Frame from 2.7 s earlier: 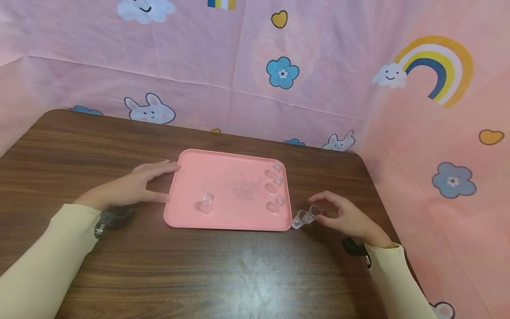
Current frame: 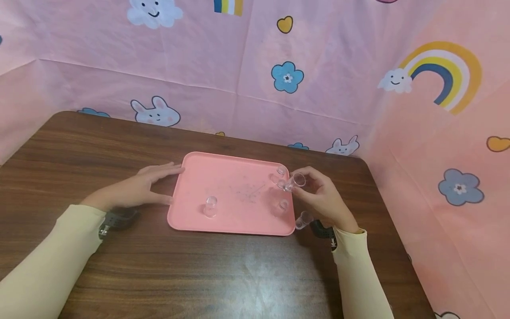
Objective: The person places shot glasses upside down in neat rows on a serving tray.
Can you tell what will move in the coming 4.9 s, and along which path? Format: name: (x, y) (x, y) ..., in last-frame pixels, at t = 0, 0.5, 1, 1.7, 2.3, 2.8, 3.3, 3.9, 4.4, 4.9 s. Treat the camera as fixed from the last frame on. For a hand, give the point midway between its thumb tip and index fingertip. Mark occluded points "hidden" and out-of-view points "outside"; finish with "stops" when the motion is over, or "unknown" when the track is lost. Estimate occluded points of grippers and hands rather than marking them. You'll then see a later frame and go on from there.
clear shot glass: (294, 183) (290, 182) (264, 171) (253, 178) (243, 172) (243, 175) (233, 176) (215, 176) (214, 180) (213, 182)
right hand: (283, 184) (277, 182) (250, 174) (238, 181) (234, 176) (234, 175) (225, 175) (207, 174) (206, 177) (262, 192)

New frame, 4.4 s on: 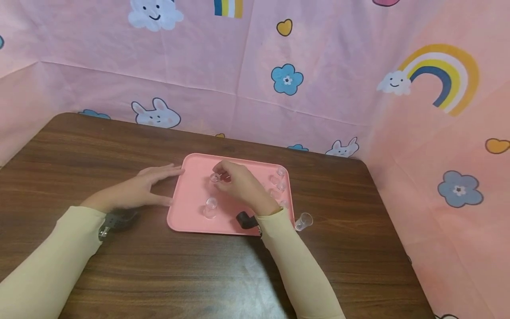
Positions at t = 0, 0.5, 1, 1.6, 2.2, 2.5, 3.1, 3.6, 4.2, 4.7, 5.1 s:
clear shot glass: (304, 222) (304, 222) (304, 221) (311, 213) (310, 201) (310, 198) (305, 193) (305, 194) (306, 197) (317, 184) (310, 174)
right hand: (206, 178) (262, 193) (292, 222) (299, 214) (297, 202) (299, 197) (294, 195) (293, 197) (296, 199) (305, 186) (297, 178)

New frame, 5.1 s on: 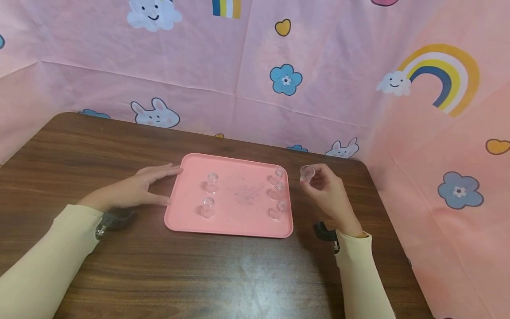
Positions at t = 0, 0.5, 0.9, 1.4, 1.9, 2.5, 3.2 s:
clear shot glass: (308, 175) (309, 171) (299, 176) (300, 175) (299, 174) (298, 176) (230, 157)
right hand: (295, 178) (301, 176) (290, 180) (292, 177) (293, 174) (292, 172) (222, 156)

